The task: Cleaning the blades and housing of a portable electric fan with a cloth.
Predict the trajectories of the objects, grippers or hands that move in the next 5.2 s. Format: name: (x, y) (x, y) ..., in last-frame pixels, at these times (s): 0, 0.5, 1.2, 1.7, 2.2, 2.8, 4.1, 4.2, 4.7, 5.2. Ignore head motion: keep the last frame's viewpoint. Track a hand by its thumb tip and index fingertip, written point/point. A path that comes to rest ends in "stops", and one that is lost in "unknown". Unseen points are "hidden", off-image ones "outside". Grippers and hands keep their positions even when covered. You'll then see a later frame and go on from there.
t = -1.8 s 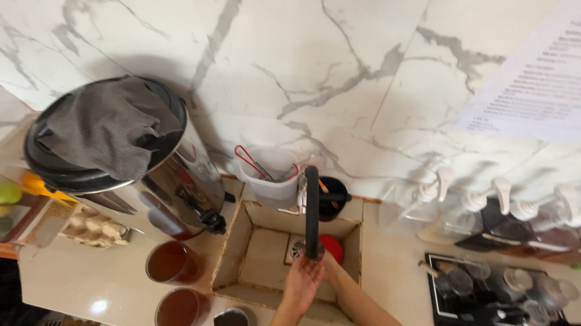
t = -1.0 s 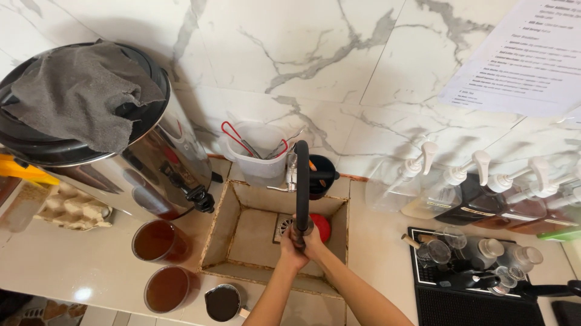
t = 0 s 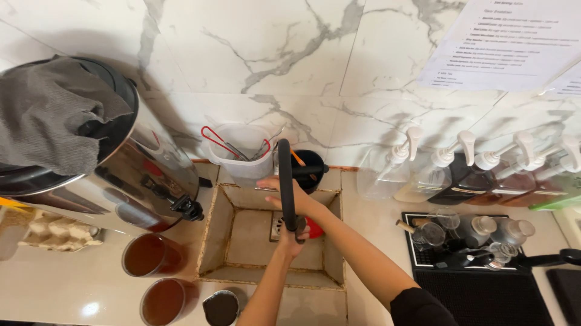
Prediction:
chrome faucet lever: (267, 188) (258, 197) stops
left hand: (295, 214)/(300, 221) (290, 222)/(296, 218) (280, 228)/(284, 220) (288, 237)/(287, 224) (277, 228)/(283, 242) (287, 222)/(295, 222) (271, 218)/(280, 218) (276, 219)/(284, 219) (290, 229)/(294, 230) (270, 197)/(268, 196)
right hand: (268, 198)/(259, 183) (301, 216)/(297, 213) (298, 229)/(292, 226) (287, 225)/(294, 234) (285, 224)/(287, 234) (293, 237)/(286, 209) (297, 181)/(289, 186) (301, 179)/(299, 183) (298, 234)/(293, 227) (299, 220)/(291, 219)

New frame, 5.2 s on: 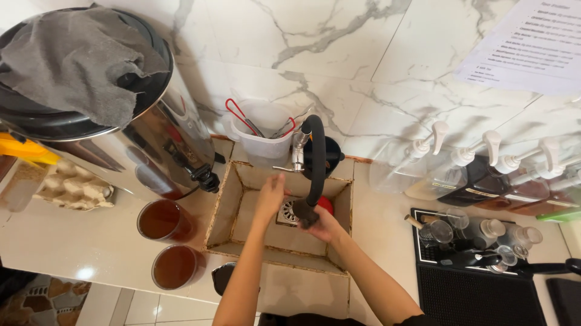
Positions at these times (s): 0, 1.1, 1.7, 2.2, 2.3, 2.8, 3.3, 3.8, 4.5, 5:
small gray cleaning cloth: (309, 220) (218, 68) (235, 80) (279, 89) (248, 84) (273, 85) (333, 161) hidden hidden (273, 213)
left hand: (284, 176)/(281, 176) (280, 218)/(287, 213) (279, 225)/(284, 220) (279, 221)/(280, 221) (283, 221)/(286, 219) (284, 212)/(286, 208) (284, 215)/(287, 206) (273, 210)/(278, 202) (274, 210)/(277, 211) (258, 204)/(275, 200)
right hand: (309, 202)/(301, 201) (249, 85)/(236, 82) (250, 89)/(238, 84) (290, 98)/(283, 95) (260, 94)/(259, 93) (289, 90)/(277, 84) (332, 160)/(331, 156) (281, 207)/(277, 207) (273, 202)/(278, 215) (281, 208)/(275, 203)

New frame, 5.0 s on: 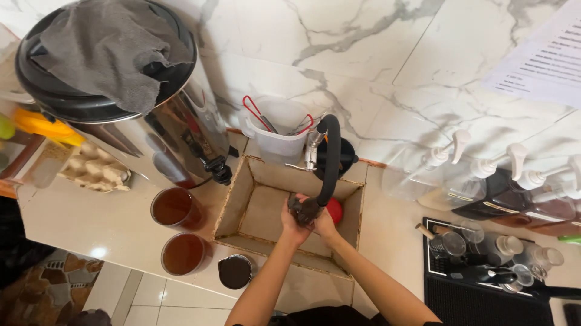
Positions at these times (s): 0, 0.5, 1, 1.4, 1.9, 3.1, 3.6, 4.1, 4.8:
small gray cleaning cloth: (300, 211) (310, 216) (310, 223) (310, 229) (309, 218) hidden (336, 233) (354, 223) outside
chrome faucet lever: (295, 167) (295, 167) (295, 167) (295, 167) (295, 159) (313, 155) (313, 155) hidden hidden
left hand: (286, 200)/(303, 198) (298, 195)/(312, 201) (300, 198)/(311, 198) (303, 198)/(310, 203) (297, 161)/(302, 162) (325, 211)/(327, 215) (320, 208)/(324, 209) (301, 239)/(304, 217) outside
right hand: (311, 207)/(304, 201) (325, 198)/(321, 198) (311, 205)/(294, 208) (320, 207)/(299, 214) (306, 195)/(302, 202) (319, 214)/(315, 217) (330, 222)/(330, 217) (358, 224)/(359, 217) outside

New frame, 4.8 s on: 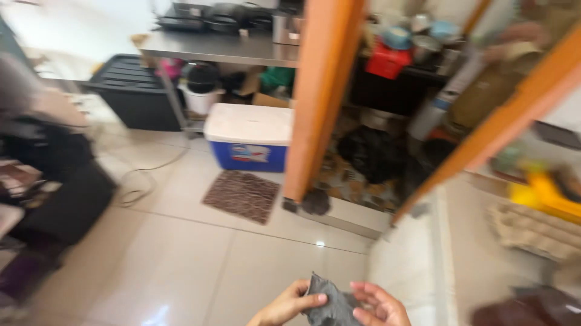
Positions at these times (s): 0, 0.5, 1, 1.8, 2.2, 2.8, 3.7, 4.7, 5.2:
small gray cleaning cloth: (330, 304) (188, 235) (176, 117) (124, 30) outside outside outside outside outside
left hand: (324, 298)/(331, 296) (149, 223)/(173, 221) (153, 119)/(163, 114) (117, 31)/(125, 29) outside outside outside outside outside
right hand: (356, 309)/(354, 284) (213, 233)/(218, 228) (199, 107)/(196, 105) (173, 37)/(169, 38) outside outside stops

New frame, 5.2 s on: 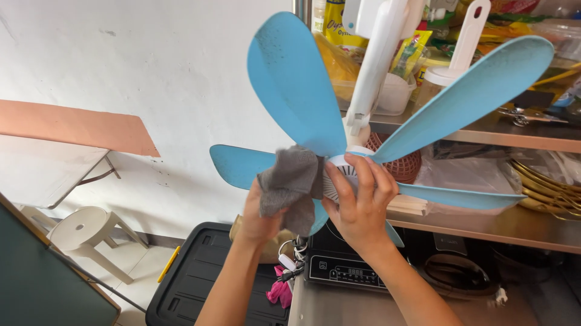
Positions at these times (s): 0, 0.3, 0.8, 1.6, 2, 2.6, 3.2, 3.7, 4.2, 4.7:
small gray cleaning cloth: (292, 186) (295, 172) (317, 162) (269, 63) (297, 111) (247, 127) (300, 181) (273, 163) (226, 143) (305, 181)
left hand: (279, 188)/(278, 163) (280, 153)/(297, 131) (325, 144)/(329, 138) (293, 41)/(299, 18) (312, 49)/(316, 40) (252, 103)/(278, 99) (307, 161)/(318, 162) (273, 144)/(289, 138) (244, 138)/(240, 124) (317, 172)/(314, 165)
right hand: (326, 191)/(332, 166) (327, 194)/(328, 168) (321, 192)/(341, 171) (329, 191)/(333, 170) (332, 193)/(333, 170) (338, 194)/(329, 174) (338, 197)/(333, 190) (339, 196)/(324, 182) (339, 194)/(324, 181) (339, 197)/(337, 182)

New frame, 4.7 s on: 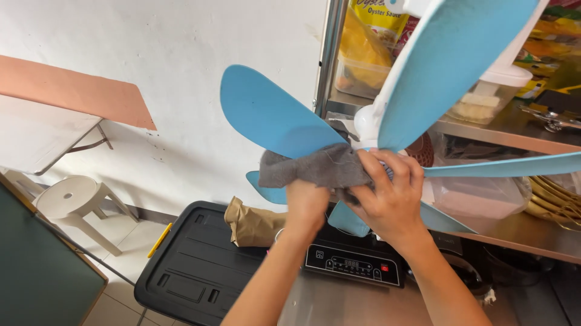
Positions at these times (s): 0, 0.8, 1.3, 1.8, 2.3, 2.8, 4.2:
small gray cleaning cloth: (313, 168) (229, 96) (330, 173) (307, 133) (249, 78) (228, 48) (285, 263)
left hand: (327, 160)/(324, 152) (220, 84)/(224, 72) (336, 151)/(337, 144) (305, 106)/(306, 97) (250, 67)/(254, 63) (228, 50)/(233, 24) (273, 263)/(278, 262)
right hand: (348, 188)/(350, 172) (350, 183)/(342, 165) (361, 187)/(361, 173) (350, 192)/(351, 170) (351, 186)/(341, 168) (348, 186)/(342, 168) (354, 182)/(351, 170)

